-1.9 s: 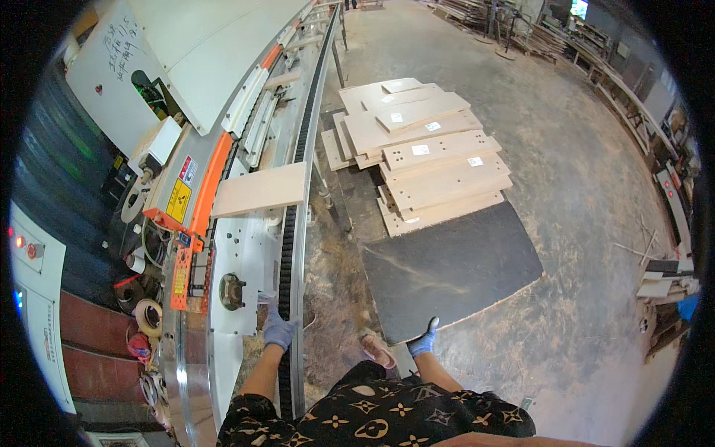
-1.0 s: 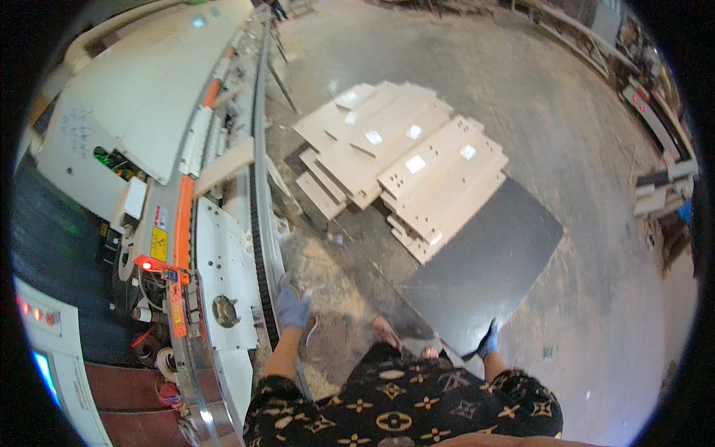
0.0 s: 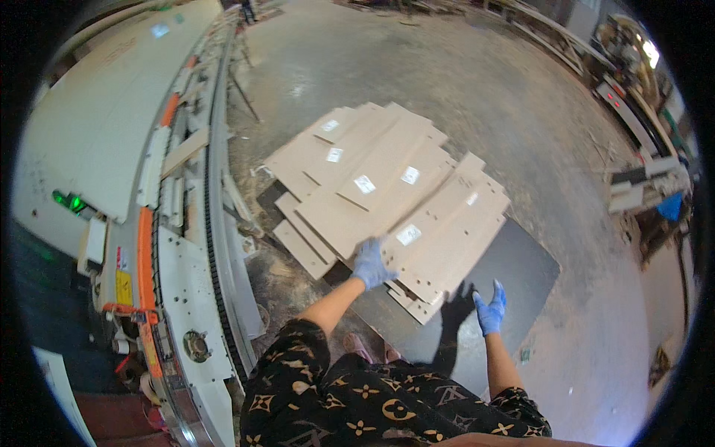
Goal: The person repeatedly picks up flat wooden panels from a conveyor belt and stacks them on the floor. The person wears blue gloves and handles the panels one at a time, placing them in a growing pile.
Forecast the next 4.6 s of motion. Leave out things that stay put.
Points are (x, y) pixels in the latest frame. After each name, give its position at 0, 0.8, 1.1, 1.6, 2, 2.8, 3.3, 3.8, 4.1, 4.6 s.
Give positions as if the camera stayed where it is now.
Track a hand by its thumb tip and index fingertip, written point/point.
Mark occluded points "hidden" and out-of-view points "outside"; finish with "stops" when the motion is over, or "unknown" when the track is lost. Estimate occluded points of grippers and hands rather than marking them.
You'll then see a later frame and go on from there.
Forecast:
narrow wooden panel with drilled holes: (430, 218) (246, 333) (226, 337) (249, 308) (233, 327) (210, 330) (196, 334) (203, 311) (191, 306) (138, 215)
left hand: (394, 273)/(382, 237) (218, 368)/(210, 370) (192, 364)/(189, 363) (188, 356)/(179, 352) (201, 380)/(202, 374) (212, 332)/(218, 328) (188, 342)/(192, 340) (197, 323)/(194, 318) (169, 320)/(178, 316) (231, 327)/(224, 320)
right hand: (476, 295)/(496, 282) (298, 283)/(298, 274) (277, 287)/(281, 279) (317, 241)/(315, 242) (235, 224)/(237, 220) (229, 319)/(225, 311) (249, 306)/(246, 296) (282, 283)/(283, 271) (367, 249)/(379, 240) (374, 229)/(337, 205)

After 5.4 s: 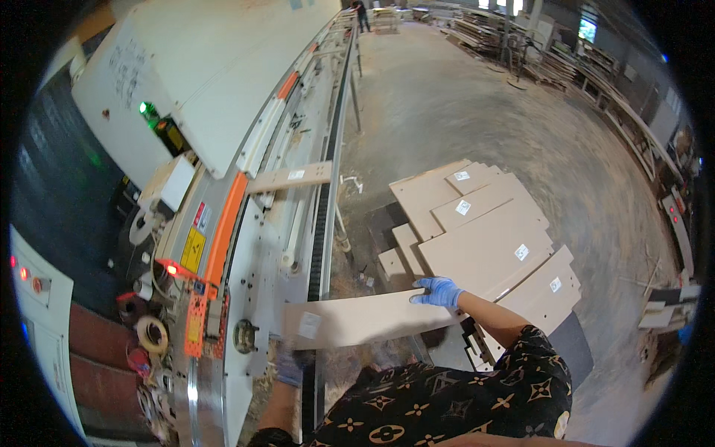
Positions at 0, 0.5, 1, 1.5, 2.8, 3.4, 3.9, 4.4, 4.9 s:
medium oblong wooden panel: (369, 318) (277, 352) (271, 327) (271, 285) (269, 183) stops
large wide wooden panel: (486, 248) (486, 248) (486, 248) (486, 248) (428, 296) (330, 347) (296, 360) (260, 352) (275, 321)
left hand: (292, 334)/(301, 330) (265, 348)/(262, 344) (239, 331)/(243, 319) (233, 286)/(245, 280) (372, 339)/(376, 336) (278, 402)/(282, 393) (232, 392)/(241, 383) (243, 373)/(248, 366) (237, 338)/(249, 331)
right hand: (408, 305)/(409, 284) (331, 327)/(336, 321) (369, 309)/(370, 304) (470, 298)/(473, 298) (463, 308)/(471, 300) (424, 292)/(421, 295) (386, 310)/(378, 319) (329, 326)/(340, 326) (326, 300)/(325, 304)

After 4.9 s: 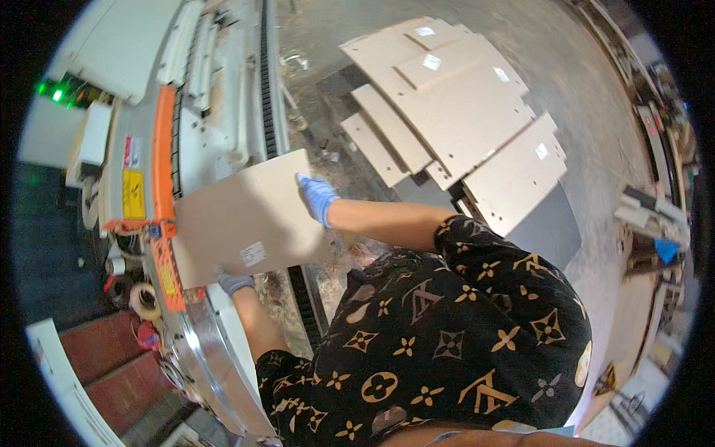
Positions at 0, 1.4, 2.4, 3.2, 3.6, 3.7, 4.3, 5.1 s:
large wide wooden panel: (248, 221) (229, 71) (229, 71) (229, 71) (229, 71) (229, 71) (229, 71) hidden
long thin wooden strip: (509, 152) (504, 153) (326, 215) (263, 215) (271, 193) (261, 185) (245, 6) (245, 6)
short rectangular wooden panel: (438, 61) (438, 61) (438, 61) (438, 61) (438, 61) (438, 61) (433, 53) (219, 262)
left hand: (214, 257)/(224, 243) (364, 205)/(353, 188) (250, 252)/(256, 245) (206, 242)/(210, 239) (195, 218)/(206, 207) (188, 210)/(203, 199) (254, 203)/(248, 198) (239, 251)/(233, 244)
right hand: (301, 178)/(300, 184) (487, 195)/(474, 165) (365, 233)/(336, 206) (251, 245)/(232, 221) (241, 220)/(232, 199) (233, 210)/(227, 188) (424, 83)/(392, 57) (275, 257)/(245, 217)

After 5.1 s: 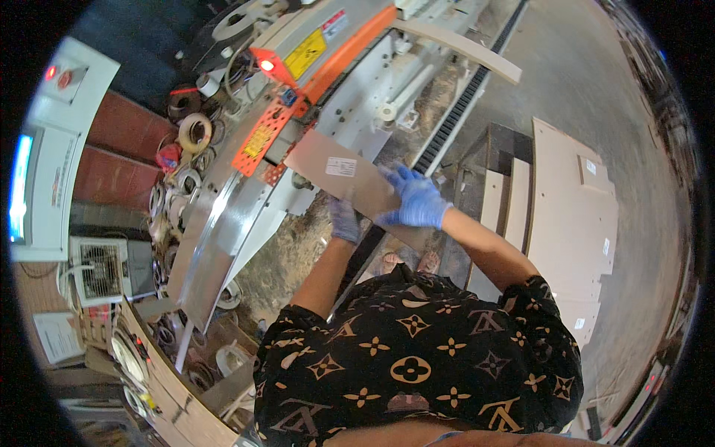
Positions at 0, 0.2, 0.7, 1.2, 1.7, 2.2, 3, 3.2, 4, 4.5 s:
short rectangular wooden panel: (357, 184) (320, 163) (325, 134) (425, 86) (548, 38) stops
small wooden panel: (593, 174) (593, 174) (593, 174) (593, 174) (593, 167) (540, 231) (335, 185) (300, 176) (306, 135) (328, 90)
left hand: (349, 186)/(344, 174) (314, 167)/(314, 160) (309, 147)/(316, 145) (324, 113)/(329, 117) (390, 158)/(386, 153) (497, 236)/(496, 231) (352, 214)/(347, 202) (322, 198)/(318, 189) (302, 144)/(314, 146) (341, 121)/(340, 119)
right hand: (381, 219)/(385, 167) (361, 216)/(358, 171) (353, 191)/(349, 153) (509, 137)/(516, 124) (575, 163)/(584, 157) (520, 220)/(531, 216) (375, 201)/(379, 180) (335, 185)/(342, 166) (479, 183)/(479, 172) (585, 258)/(592, 261)

